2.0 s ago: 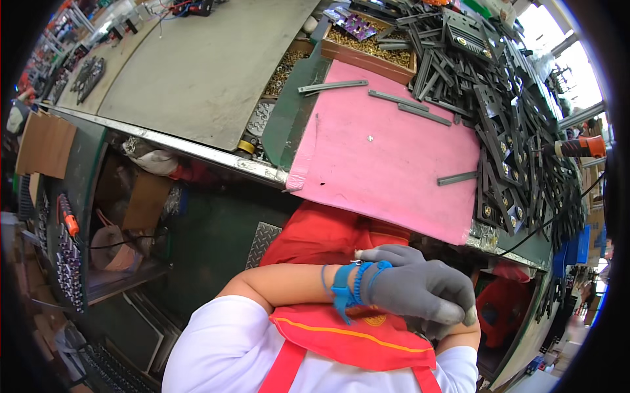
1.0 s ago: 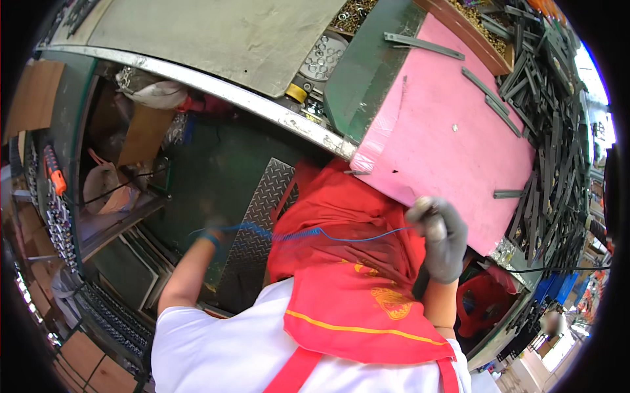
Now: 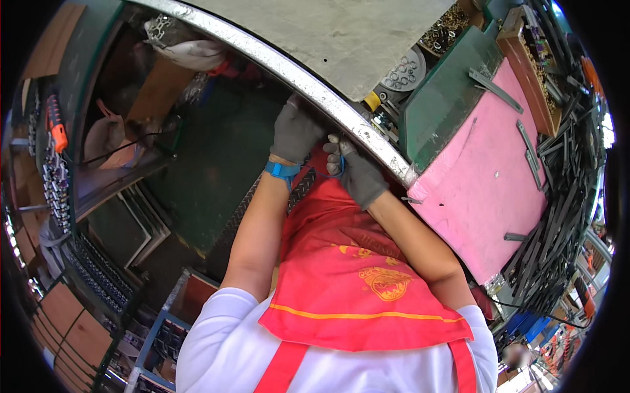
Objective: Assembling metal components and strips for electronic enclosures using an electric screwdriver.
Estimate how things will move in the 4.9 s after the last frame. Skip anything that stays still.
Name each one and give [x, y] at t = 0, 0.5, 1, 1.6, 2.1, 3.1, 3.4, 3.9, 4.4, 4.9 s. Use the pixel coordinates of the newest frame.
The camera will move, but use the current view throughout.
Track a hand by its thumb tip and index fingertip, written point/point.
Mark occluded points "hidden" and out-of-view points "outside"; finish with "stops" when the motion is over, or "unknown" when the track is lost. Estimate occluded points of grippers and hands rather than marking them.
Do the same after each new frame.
grey metal strip: [515, 237] [515, 237] [515, 237] [510, 191] [484, 187] [487, 174] [498, 201] [472, 180] [463, 154] [463, 154]
grey metal strip: [495, 89] [495, 89] [495, 89] [495, 89] [512, 155] [489, 176] [496, 177] [472, 152] [479, 142] [479, 142]
grey metal strip: [527, 143] [527, 143] [527, 143] [527, 143] [503, 172] [488, 176] [502, 192] [477, 172] [475, 146] [475, 146]
grey metal strip: [534, 170] [534, 170] [534, 170] [530, 165] [522, 195] [489, 176] [502, 200] [475, 178] [463, 148] [463, 148]
bunch of grey metal strips: hidden hidden hidden hidden hidden hidden [555, 153] [545, 166] [515, 224] [512, 228]
left hand: [292, 97]/[311, 84] [298, 126]/[306, 124] [490, 256]/[504, 250] [483, 184]/[500, 176] [495, 139]/[506, 137] [459, 229]/[478, 206] [480, 223]/[489, 197] [442, 160]/[478, 159] [504, 208]/[521, 202] [491, 208]/[505, 204]
right hand: [341, 138]/[330, 138] [364, 230]/[368, 202] [511, 257]/[522, 251] [507, 198]/[528, 178] [494, 203]/[500, 184] [485, 174]/[485, 163] [526, 154]/[533, 137] [539, 169]/[559, 156] [513, 232]/[520, 219] [536, 213]/[542, 209]

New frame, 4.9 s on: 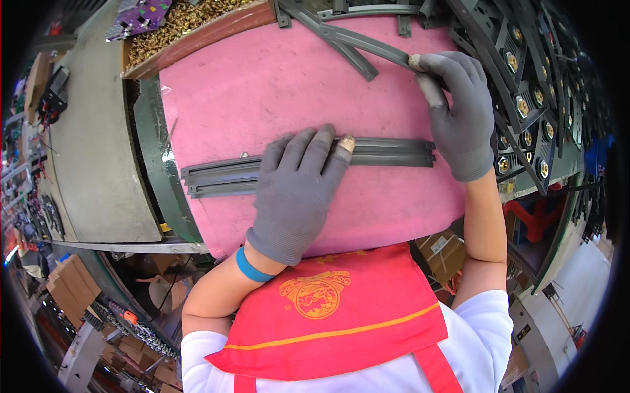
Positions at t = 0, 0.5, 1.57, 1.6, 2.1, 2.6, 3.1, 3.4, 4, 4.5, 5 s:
grey metal strip: [226, 191] [226, 191] [226, 191] [226, 191] [226, 191] [226, 191] [226, 191] [226, 191] [255, 187] [277, 203] [276, 201]
grey metal strip: [226, 183] [226, 183] [226, 183] [226, 183] [226, 183] [226, 183] [226, 183] [226, 183] [255, 180] [279, 196] [279, 194]
bunch of grey metal strips: [384, 152] [377, 159] [366, 165] stops
grey metal strip: [340, 44] [315, 26] [317, 94] [317, 94] [317, 94] [317, 94] [317, 94] [324, 78] [338, 123] [358, 132] [358, 132]
grey metal strip: [369, 44] [408, 52] [408, 52] [408, 52] [408, 52] [408, 52] [384, 42] [378, 32] [403, 38] stops
grey metal strip: hidden hidden [289, 40] [290, 44] [241, 71] [276, 54] [286, 60] [285, 63] [285, 63] [271, 80] [278, 54]
grey metal strip: hidden hidden [295, 21] [293, 26] [236, 38] [267, 37] [257, 36] stops
left hand: [325, 168]/[345, 138] [332, 185]/[351, 158] [294, 78]/[294, 52] [290, 64]/[298, 42] [236, 33]/[248, 19] [235, 81]/[230, 58] [258, 100]/[246, 92] [315, 120]/[300, 91] [234, 185]/[218, 143] [254, 223]/[251, 194] [258, 213]/[255, 194]
right hand: [422, 75]/[421, 60] [358, 72]/[353, 55] [319, 55]/[315, 42] [323, 70]/[320, 60] [398, 130]/[394, 108] [401, 141]/[398, 127] [408, 53]/[404, 43] [398, 45]/[395, 35] [369, 138]/[359, 125] [311, 63]/[298, 53] [336, 108]/[323, 90]

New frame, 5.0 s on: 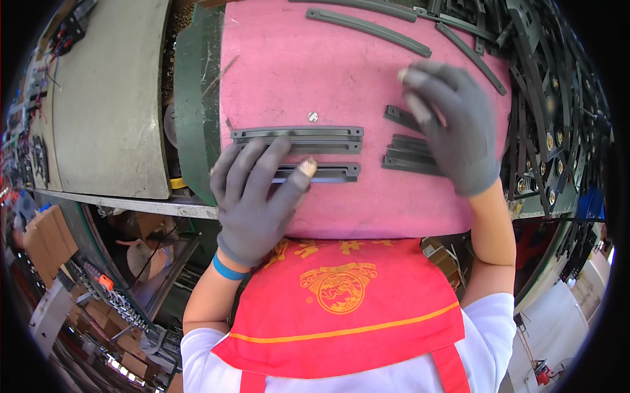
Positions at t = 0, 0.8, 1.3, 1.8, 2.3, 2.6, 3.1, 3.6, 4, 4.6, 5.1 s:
grey metal strip: [320, 175] [302, 171] [299, 185] [312, 190] [297, 194] stops
grey metal strip: [327, 168] [301, 160] [281, 172] [283, 174] stops
grey panel with brass terminals: hidden [568, 105] [560, 98] [557, 98] hidden outside [122, 181] [265, 185] [280, 160] [288, 151] [287, 152]
grey panel with brass terminals: hidden hidden hidden hidden hidden [473, 51] [464, 135] [460, 128] stops
left hand: [300, 184]/[307, 161] [286, 179]/[278, 179] [283, 204]/[282, 196] [285, 207]/[301, 189] [343, 180]/[354, 147] [484, 180]/[443, 30] [65, 204]/[83, 185] [188, 139]/[223, 139] [212, 116]/[205, 100] [234, 110]/[225, 98] [230, 108]/[218, 102]
right hand: [412, 97]/[406, 77] [570, 145]/[575, 117] [564, 120]/[572, 107] [554, 113]/[563, 101] [573, 86]/[582, 74] [457, 154]/[470, 126] [432, 194]/[443, 144] [352, 124]/[340, 103] outside outside outside

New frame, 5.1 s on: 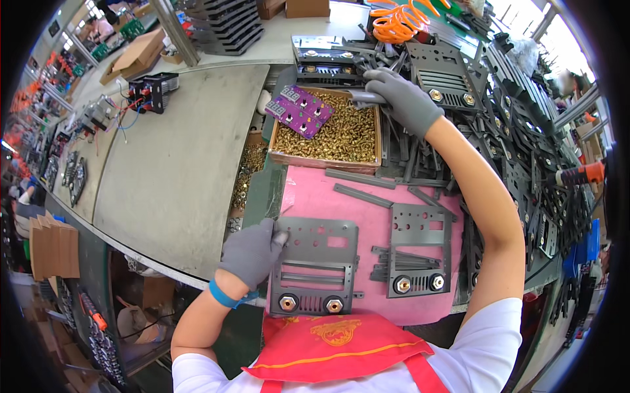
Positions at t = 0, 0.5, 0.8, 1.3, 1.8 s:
purple circuit board: [299, 111] [299, 111] [287, 116] [316, 107] [299, 101]
orange electric screwdriver: [581, 175] [581, 175] [581, 175] [577, 208] [569, 195]
left hand: [282, 235]/[272, 228] [290, 96]/[274, 86] [275, 95]/[266, 93] [315, 102]/[311, 88] [337, 150]/[355, 129]
right hand: [381, 106]/[366, 91] [426, 163]/[418, 153] [495, 188]/[495, 170] [586, 230]/[584, 210] [566, 201]/[570, 171]

